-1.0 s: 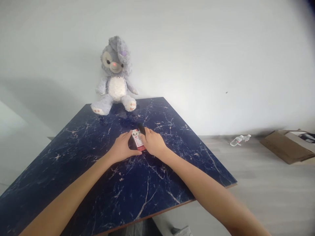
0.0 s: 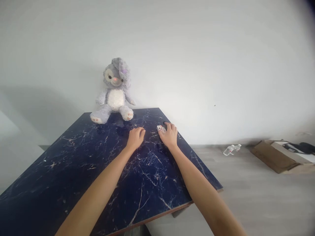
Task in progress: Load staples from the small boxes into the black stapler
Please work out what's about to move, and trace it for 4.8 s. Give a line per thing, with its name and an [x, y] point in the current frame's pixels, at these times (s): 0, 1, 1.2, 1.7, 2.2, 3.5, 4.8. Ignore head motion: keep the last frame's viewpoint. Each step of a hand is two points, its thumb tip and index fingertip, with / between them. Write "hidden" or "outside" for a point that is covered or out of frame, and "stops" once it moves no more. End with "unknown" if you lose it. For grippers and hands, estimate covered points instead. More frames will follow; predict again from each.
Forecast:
left hand: [145, 131]/[145, 130] [142, 137]/[145, 133] [142, 137]/[145, 134] [141, 137]/[145, 133] [137, 147]/[140, 139] [123, 152]/[121, 143] [115, 147]/[114, 138]
right hand: [163, 130]/[165, 124] [145, 141]/[143, 132] [144, 144]/[143, 135] [145, 143]/[141, 138] [142, 147]/[137, 143] [144, 147]/[142, 148] [167, 128]/[166, 125]

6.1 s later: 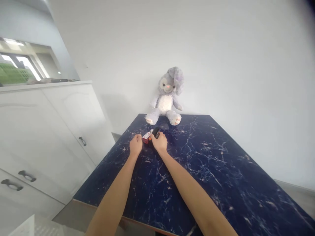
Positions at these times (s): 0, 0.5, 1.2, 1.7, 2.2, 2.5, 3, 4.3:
black stapler with orange tip: [155, 134] [153, 137] [155, 138] [154, 138] [153, 140] [160, 139] stops
small red and white staple box: [147, 136] [144, 135] [144, 135] [138, 136] [139, 138] [139, 140] [139, 143] [139, 143]
small red and white staple box: [146, 141] hidden hidden [145, 136] [145, 136] [146, 136] [153, 135] [160, 139]
left hand: [140, 135]/[141, 135] [144, 138]/[140, 133] [142, 137]/[141, 136] [135, 138]/[134, 135] [143, 138]/[141, 135] [143, 139]/[144, 137] [151, 137]/[151, 133] [155, 140]/[154, 137]
right hand: [154, 133]/[158, 133] [162, 134]/[160, 130] [165, 137]/[160, 135] [166, 137]/[164, 131] [167, 134]/[165, 132] [171, 135]/[170, 131] [169, 139]/[168, 136] [175, 137]/[173, 135]

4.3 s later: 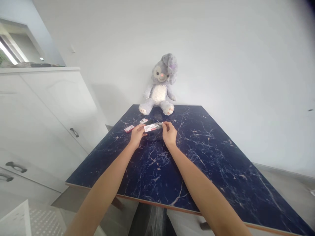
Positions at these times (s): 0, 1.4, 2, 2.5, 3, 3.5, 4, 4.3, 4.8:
black stapler with orange tip: [153, 123] [153, 123] [153, 123] [153, 123] [153, 123] [153, 123] [147, 126] stops
small red and white staple box: [152, 127] [153, 129] [153, 129] [153, 129] [153, 131] [130, 126] stops
left hand: [146, 128]/[146, 126] [149, 130]/[148, 128] [151, 130]/[150, 128] [152, 131]/[150, 128] [155, 134]/[153, 128] [129, 125]/[128, 123] [141, 131]/[141, 125] [141, 133]/[140, 126] [143, 134]/[141, 126]
right hand: [165, 124]/[164, 123] [163, 126]/[164, 125] [159, 128]/[158, 126] [158, 131]/[156, 126] [151, 138]/[152, 126] [152, 135]/[153, 125] [157, 128]/[159, 119] [157, 129]/[157, 121] [154, 131]/[153, 121]

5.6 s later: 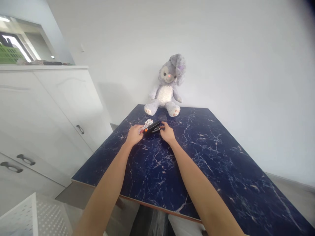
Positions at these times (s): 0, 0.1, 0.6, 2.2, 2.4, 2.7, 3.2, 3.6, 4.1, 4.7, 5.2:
black stapler with orange tip: [153, 128] [153, 128] [153, 128] [154, 127] [155, 126] [156, 127] [156, 130] [155, 130] [154, 132] [156, 133] [183, 153]
small red and white staple box: hidden hidden hidden hidden hidden hidden [136, 134] [139, 138] [141, 139] [143, 139] [157, 155]
small red and white staple box: [142, 128] [142, 129] [143, 129] [145, 126] [145, 127] [144, 127] [143, 132] [143, 133] hidden hidden [169, 149]
white box with black product picture: [149, 123] [149, 123] [149, 123] [149, 123] [151, 120] [147, 123] [145, 126] [145, 126] [147, 126] [150, 128] [172, 140]
left hand: [141, 133]/[145, 127] [142, 133]/[145, 126] [141, 133]/[142, 127] [145, 128]/[148, 121] [149, 127]/[152, 120] [147, 128]/[148, 122] [135, 123]/[137, 123] [141, 128]/[143, 126] [145, 129]/[148, 127] [147, 131]/[152, 128] [166, 146]/[171, 139]
right hand: [162, 131]/[161, 123] [162, 131]/[161, 123] [162, 131]/[160, 124] [163, 129]/[161, 124] [164, 128]/[162, 123] [163, 129]/[162, 122] [160, 132]/[159, 124] [160, 132]/[159, 128] [163, 131]/[160, 130] [165, 133]/[161, 132] [189, 154]/[185, 150]

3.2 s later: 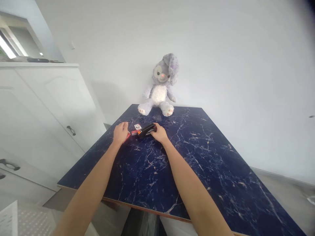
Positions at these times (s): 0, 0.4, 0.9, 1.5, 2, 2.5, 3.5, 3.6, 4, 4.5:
black stapler with orange tip: [147, 131] [147, 131] [146, 133] [147, 134] [172, 154] [171, 145] stops
small red and white staple box: [128, 136] [131, 139] [134, 140] [136, 141] [148, 157] [149, 149] [142, 156] stops
small red and white staple box: [136, 132] [136, 134] hidden hidden [161, 150] [153, 156] [156, 161] [159, 156] [164, 144] [164, 145]
white box with black product picture: [138, 127] [138, 127] [140, 127] [143, 128] [164, 141] [165, 134] stops
left hand: [128, 124]/[130, 124] [134, 129]/[137, 127] [138, 130]/[141, 128] [140, 131]/[145, 128] [158, 147]/[164, 139] [150, 160]/[158, 145] [149, 151]/[150, 151] [151, 147]/[151, 147] [157, 140]/[164, 137] [159, 143]/[162, 141]
right hand: [153, 132]/[152, 125] [153, 132]/[152, 129] [157, 132]/[153, 130] [158, 134]/[155, 132] [180, 155]/[177, 150] [175, 151]/[178, 148] [164, 166]/[162, 159] [165, 162]/[165, 154] [170, 152]/[171, 144] [170, 152]/[171, 143]

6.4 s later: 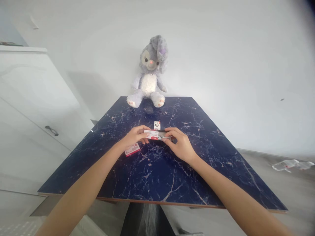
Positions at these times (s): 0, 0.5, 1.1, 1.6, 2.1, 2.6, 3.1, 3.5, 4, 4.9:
small red and white staple box: [152, 134] [152, 140] [151, 135] [153, 137] [154, 138] [156, 137] [157, 138] [155, 142] [157, 153] [157, 153]
left hand: [150, 134]/[151, 132] [152, 141]/[154, 136] [151, 137]/[153, 133] [153, 139]/[155, 134] [154, 140]/[156, 134] [153, 142]/[158, 133] [151, 145]/[157, 135] [151, 148]/[156, 138] [156, 148]/[157, 145] [146, 135]/[152, 135]
right hand: [165, 138]/[166, 139] [168, 135]/[169, 136] [182, 126]/[183, 128] [169, 133]/[171, 134] [163, 140]/[165, 139] [166, 137]/[169, 138] [167, 136]/[170, 137] [163, 142]/[165, 143] [178, 127]/[176, 123] [180, 126]/[176, 127]

